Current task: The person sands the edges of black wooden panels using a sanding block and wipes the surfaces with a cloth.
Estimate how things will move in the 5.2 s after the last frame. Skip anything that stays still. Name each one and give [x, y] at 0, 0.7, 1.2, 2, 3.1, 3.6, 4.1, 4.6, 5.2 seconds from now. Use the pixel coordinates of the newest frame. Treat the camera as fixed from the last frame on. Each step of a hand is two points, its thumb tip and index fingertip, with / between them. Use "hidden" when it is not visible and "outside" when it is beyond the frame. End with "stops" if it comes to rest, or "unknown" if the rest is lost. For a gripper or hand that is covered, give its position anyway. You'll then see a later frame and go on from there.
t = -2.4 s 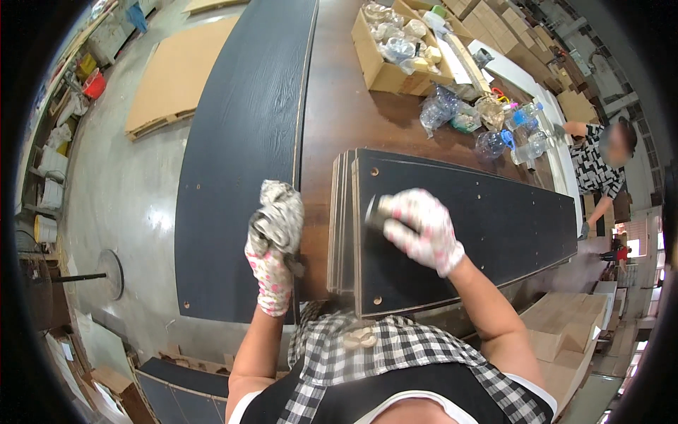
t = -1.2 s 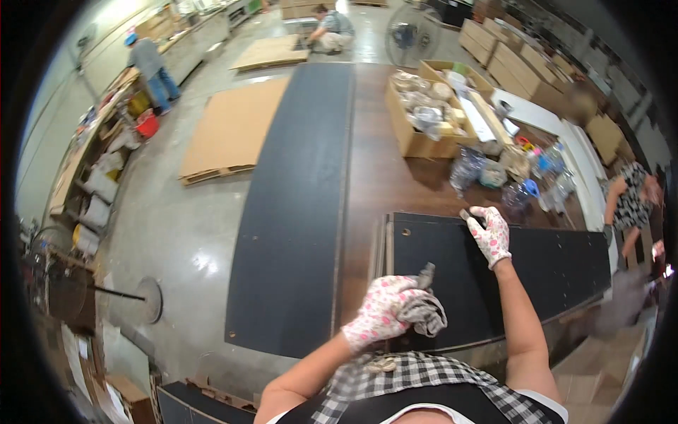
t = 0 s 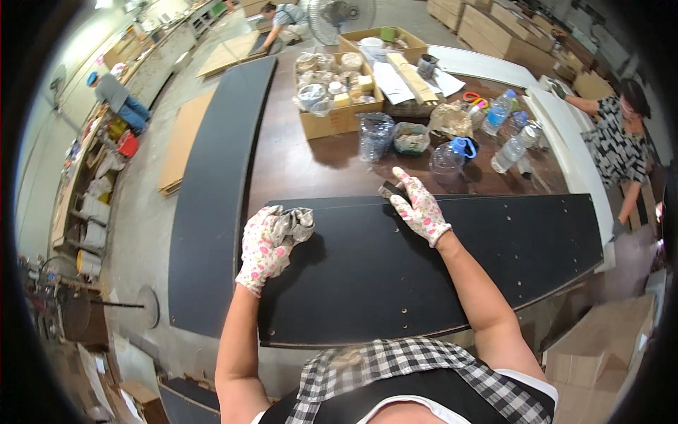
crumpled gray cloth: [292, 226] [301, 212] [319, 207] [312, 213] [272, 224] [384, 305] [357, 325] [361, 331] [359, 333]
small sanding block: [391, 192] [403, 189] [418, 186] [420, 197] [385, 195] [420, 218] [296, 228] [318, 229] [375, 224]
long black wooden panel: [429, 270] [464, 256] [474, 254] [479, 272] [480, 277] [430, 285] stops
left hand: [288, 239]/[287, 218] [295, 220]/[296, 210] [311, 219]/[308, 209] [310, 220]/[309, 209] [277, 228]/[276, 218] [382, 307]/[384, 289] [351, 344]/[359, 312] [345, 345]/[352, 314] [344, 343]/[350, 314]
right hand: [393, 199]/[396, 170] [405, 193]/[410, 169] [418, 192]/[425, 169] [418, 201]/[429, 180] [382, 200]/[392, 176] [425, 227]/[424, 210] [304, 235]/[303, 220] [328, 237]/[328, 220] [371, 230]/[376, 220]

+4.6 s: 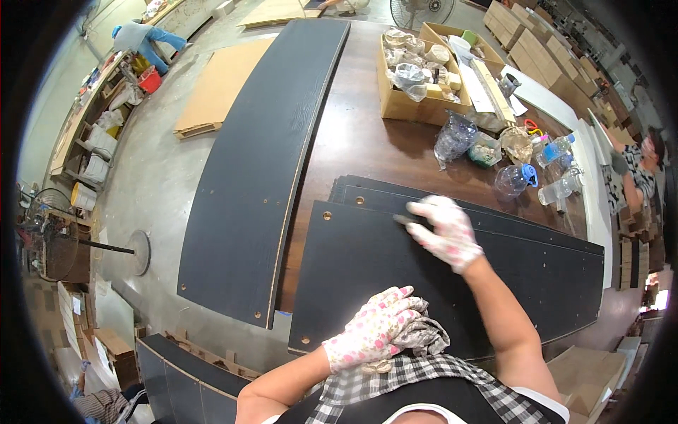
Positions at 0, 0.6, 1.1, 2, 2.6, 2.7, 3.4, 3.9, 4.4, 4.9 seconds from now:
crumpled gray cloth: [424, 332] [427, 335] [427, 335] [419, 334] [419, 331] [429, 328] [513, 308] [528, 321] [533, 318] [543, 308]
small sanding block: [405, 218] [461, 228] [394, 213] [511, 235] [508, 234] [504, 234] [559, 246] [514, 239] [549, 244] [572, 248]
left hand: [401, 344]/[421, 313] [408, 343]/[422, 314] [402, 346]/[422, 314] [405, 337]/[417, 320] [405, 332]/[419, 312] [413, 330]/[429, 310] [498, 311]/[514, 292] [515, 323]/[532, 303] [526, 322]/[537, 304] [537, 308]/[546, 295]
right hand: [414, 229]/[418, 211] [456, 233]/[462, 224] [388, 219]/[396, 213] [502, 234]/[507, 235] [494, 238]/[499, 234] [501, 240]/[506, 236] [558, 248]/[559, 250] [517, 247]/[519, 241] [554, 249]/[556, 248] [575, 248]/[575, 249]

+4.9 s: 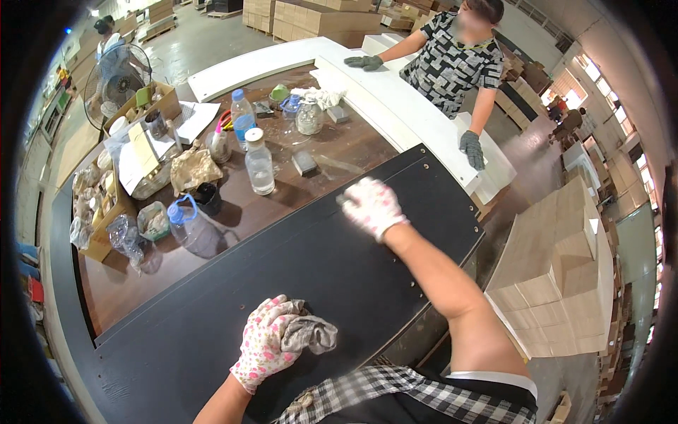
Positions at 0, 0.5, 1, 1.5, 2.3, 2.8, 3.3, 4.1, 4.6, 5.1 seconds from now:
crumpled gray cloth: [308, 333] [388, 265] [388, 267] [391, 266] [385, 267] [333, 311] [182, 400] [183, 400] [218, 332] [242, 294]
small sanding block: [343, 200] [404, 166] [366, 190] [417, 162] [418, 154] [365, 190] [172, 310] [143, 325] [324, 208] [410, 162]
left hand: [300, 337]/[298, 317] [378, 275]/[376, 254] [379, 277]/[380, 256] [381, 275]/[383, 254] [377, 276]/[377, 254] [328, 319]/[324, 297] [188, 404]/[173, 389] [182, 402]/[174, 393] [220, 340]/[209, 319] [250, 300]/[236, 278]
right hand: [346, 197]/[355, 194] [401, 167]/[406, 166] [370, 194]/[374, 192] [418, 165]/[413, 161] [421, 156]/[413, 150] [376, 191]/[365, 183] [182, 311]/[171, 305] [150, 325]/[141, 319] [335, 209]/[324, 202] [416, 164]/[408, 158]

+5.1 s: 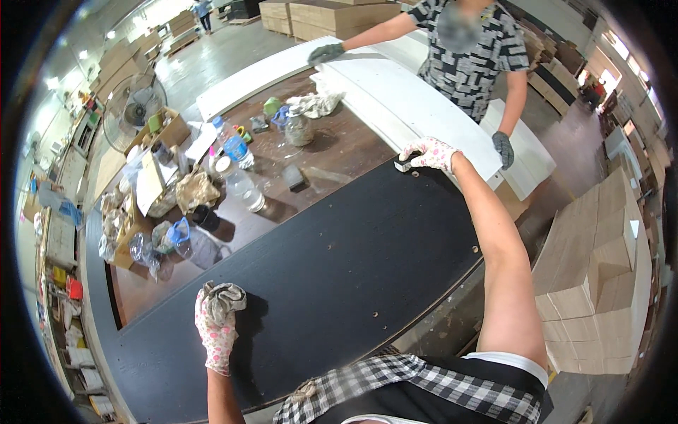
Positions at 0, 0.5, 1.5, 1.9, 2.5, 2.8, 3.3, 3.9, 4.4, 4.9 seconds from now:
crumpled gray cloth: [224, 302] [297, 246] [445, 201] [397, 311] [379, 300] [325, 263] [287, 345] [253, 391] outside outside
small sanding block: [404, 164] [434, 183] [502, 308] [467, 271] [473, 266] [403, 320] [405, 324] [315, 374] [237, 407] [190, 415]
left hand: [231, 308]/[219, 288] [297, 254]/[296, 235] [447, 217]/[459, 208] [397, 319]/[410, 299] [382, 307]/[386, 288] [324, 275]/[326, 257] [283, 349]/[286, 333] [250, 395]/[245, 379] outside/[256, 419] outside
right hand: [411, 167]/[401, 160] [442, 192]/[438, 180] [502, 312]/[507, 303] [467, 279]/[475, 268] [466, 275]/[472, 263] [408, 324]/[412, 314] [399, 333]/[405, 325] [313, 384]/[314, 382] [250, 414]/[242, 408] [200, 422]/[193, 416]

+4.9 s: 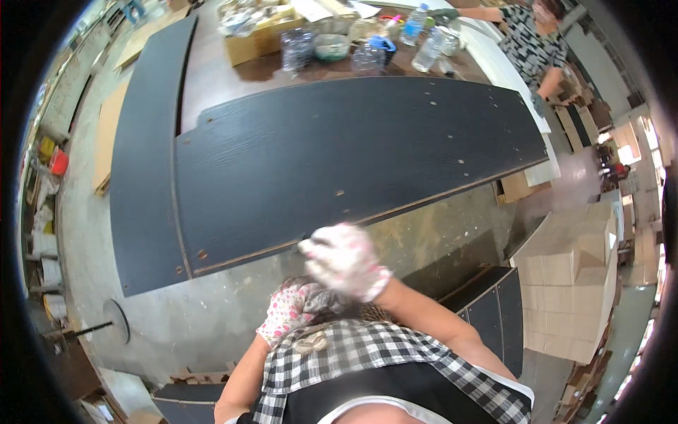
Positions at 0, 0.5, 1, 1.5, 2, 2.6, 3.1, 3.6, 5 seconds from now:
crumpled gray cloth: [324, 300] [289, 316] [283, 305] [293, 292] [297, 284] [316, 243] [436, 188] [435, 170] [347, 284]
small sanding block: [306, 245] [215, 270] [266, 252] [369, 236] [377, 218] [412, 207] [526, 169] [543, 164] [388, 222]
left hand: [314, 316]/[317, 287] [283, 320]/[280, 301] [280, 315]/[281, 295] [284, 306]/[285, 278] [291, 303]/[302, 271] [315, 243]/[307, 216] [430, 192]/[433, 167] [437, 173]/[430, 156] [350, 288]/[342, 266]
right hand: [319, 258]/[315, 244] [232, 282]/[217, 271] [277, 265]/[267, 251] [347, 244]/[348, 237] [372, 227]/[378, 221] [414, 208]/[423, 200] [523, 169]/[527, 169] [541, 165]/[543, 162] [386, 227]/[391, 217]

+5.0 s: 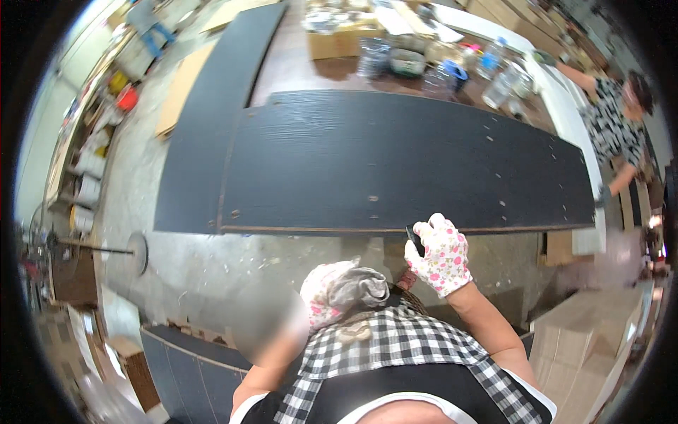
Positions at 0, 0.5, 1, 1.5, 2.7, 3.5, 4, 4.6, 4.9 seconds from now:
crumpled gray cloth: [357, 287] [314, 293] [224, 256] [451, 266] [524, 134] [586, 210] [521, 236] [281, 208] [288, 271]
small sanding block: [414, 240] [239, 233] [373, 229] [474, 237] [577, 248] [579, 294] [581, 209] [493, 101] [483, 105]
left hand: [358, 292]/[358, 269] [309, 307]/[297, 276] [237, 257]/[230, 237] [418, 260]/[441, 235] [518, 154]/[524, 138] [580, 211]/[584, 206] [500, 254]/[528, 225] [282, 217]/[279, 206] [280, 271]/[265, 262]
right hand: [411, 244]/[418, 235] [241, 239]/[244, 230] [372, 231]/[369, 217] [475, 249]/[482, 234] [576, 252]/[583, 246] [577, 295]/[582, 294] [581, 217]/[588, 203] [496, 105]/[495, 91] [486, 107]/[485, 89]

